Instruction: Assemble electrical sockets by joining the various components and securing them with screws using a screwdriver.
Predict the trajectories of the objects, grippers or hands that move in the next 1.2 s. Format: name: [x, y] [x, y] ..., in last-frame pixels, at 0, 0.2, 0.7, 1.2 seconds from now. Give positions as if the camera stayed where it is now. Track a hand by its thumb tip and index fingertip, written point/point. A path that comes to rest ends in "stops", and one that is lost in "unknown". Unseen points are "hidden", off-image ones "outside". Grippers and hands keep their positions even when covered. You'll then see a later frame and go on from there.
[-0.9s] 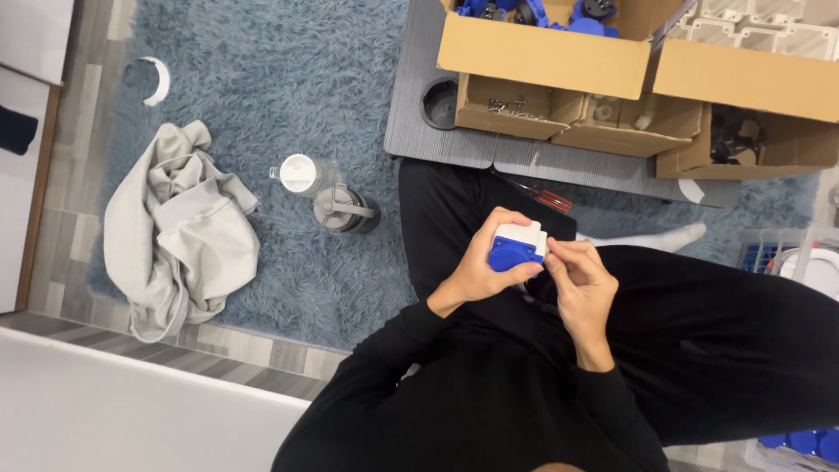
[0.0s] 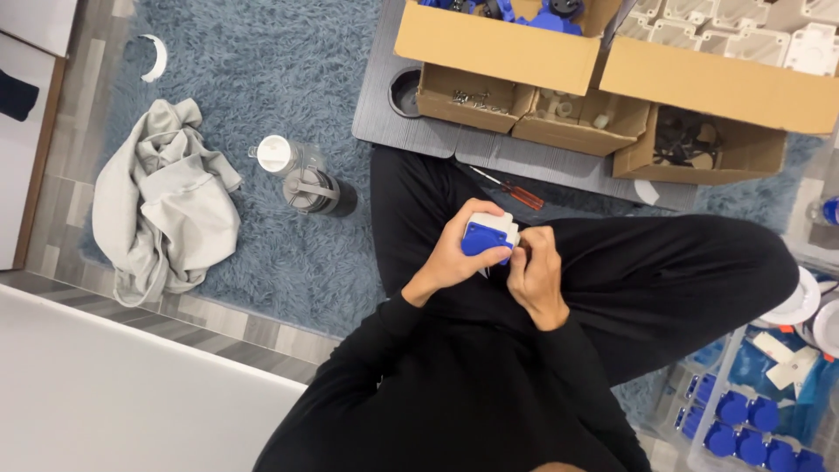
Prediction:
blue and white electrical socket: [489, 237] [495, 236] [495, 204] [502, 159]
left hand: [512, 254]/[503, 214] [517, 253]/[508, 214] [515, 218]/[502, 179] [518, 188]/[504, 133]
right hand: [518, 247]/[521, 235] [527, 236]/[521, 237] [535, 204]/[522, 221] [492, 192]/[495, 186]

